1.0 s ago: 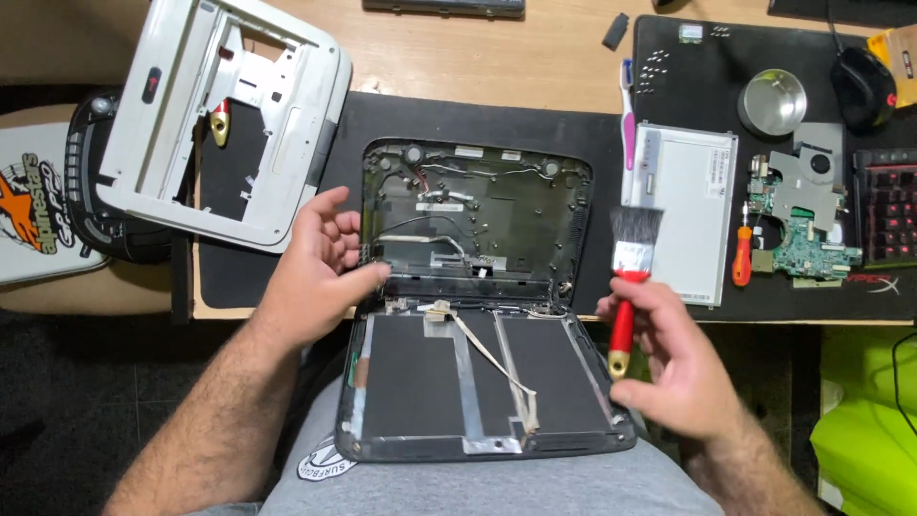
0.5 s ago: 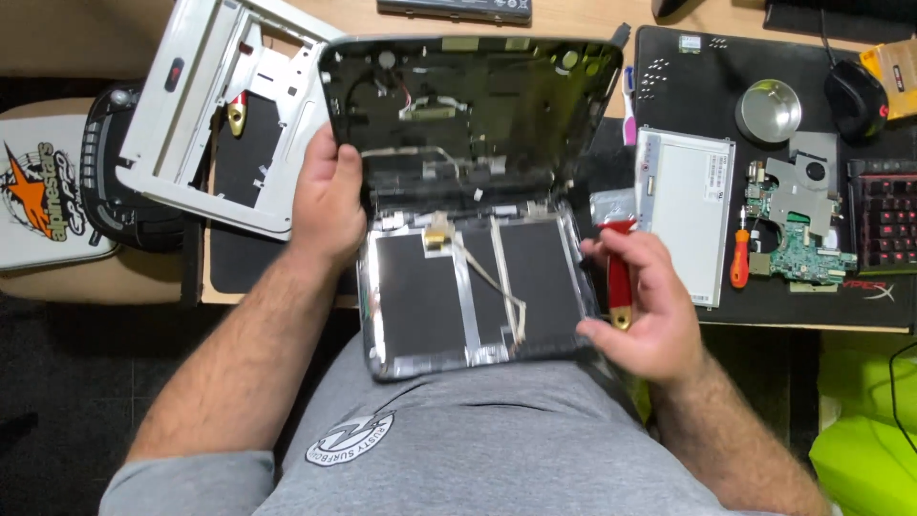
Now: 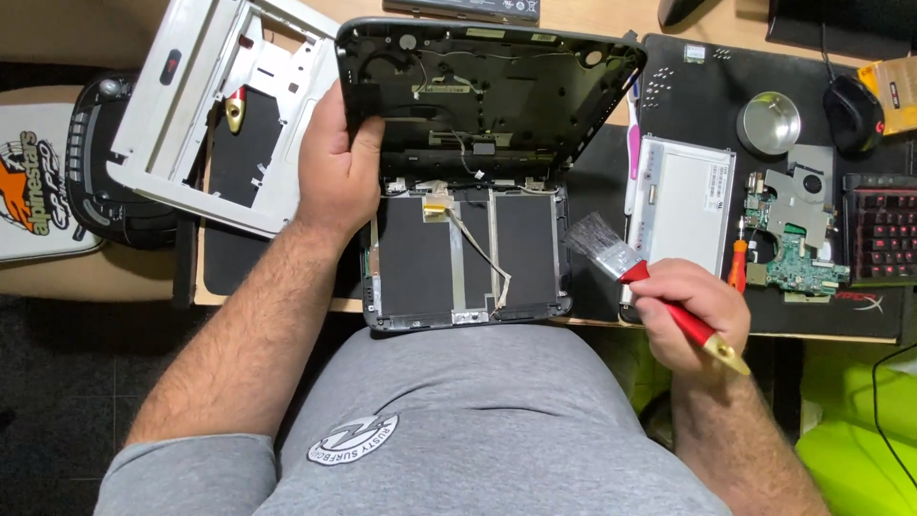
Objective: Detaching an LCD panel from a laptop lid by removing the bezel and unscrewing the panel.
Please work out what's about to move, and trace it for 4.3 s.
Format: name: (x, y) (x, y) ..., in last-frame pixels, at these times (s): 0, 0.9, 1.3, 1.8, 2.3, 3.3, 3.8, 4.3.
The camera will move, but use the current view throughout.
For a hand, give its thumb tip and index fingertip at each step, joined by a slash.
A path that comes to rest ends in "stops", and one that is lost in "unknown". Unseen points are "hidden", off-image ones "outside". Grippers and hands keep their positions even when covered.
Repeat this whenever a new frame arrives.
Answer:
red-handled paintbrush with dark bristles: (656, 294) (591, 230) (545, 227) (458, 233) (590, 233) (612, 214) (566, 236) (577, 233)
left hand: (374, 111)/(371, 63) (437, 254)/(436, 215) (432, 252)/(432, 218) (426, 249)/(420, 229) (430, 255)/(442, 207) (468, 253)/(459, 185) (480, 260)/(480, 185) (505, 269)/(476, 195)
right hand: (635, 303)/(634, 288) (572, 231)/(573, 215) (527, 228)/(522, 213) (437, 245)/(432, 224) (568, 236)/(559, 227) (597, 209)/(586, 198) (544, 232)/(541, 220) (560, 236)/(554, 219)

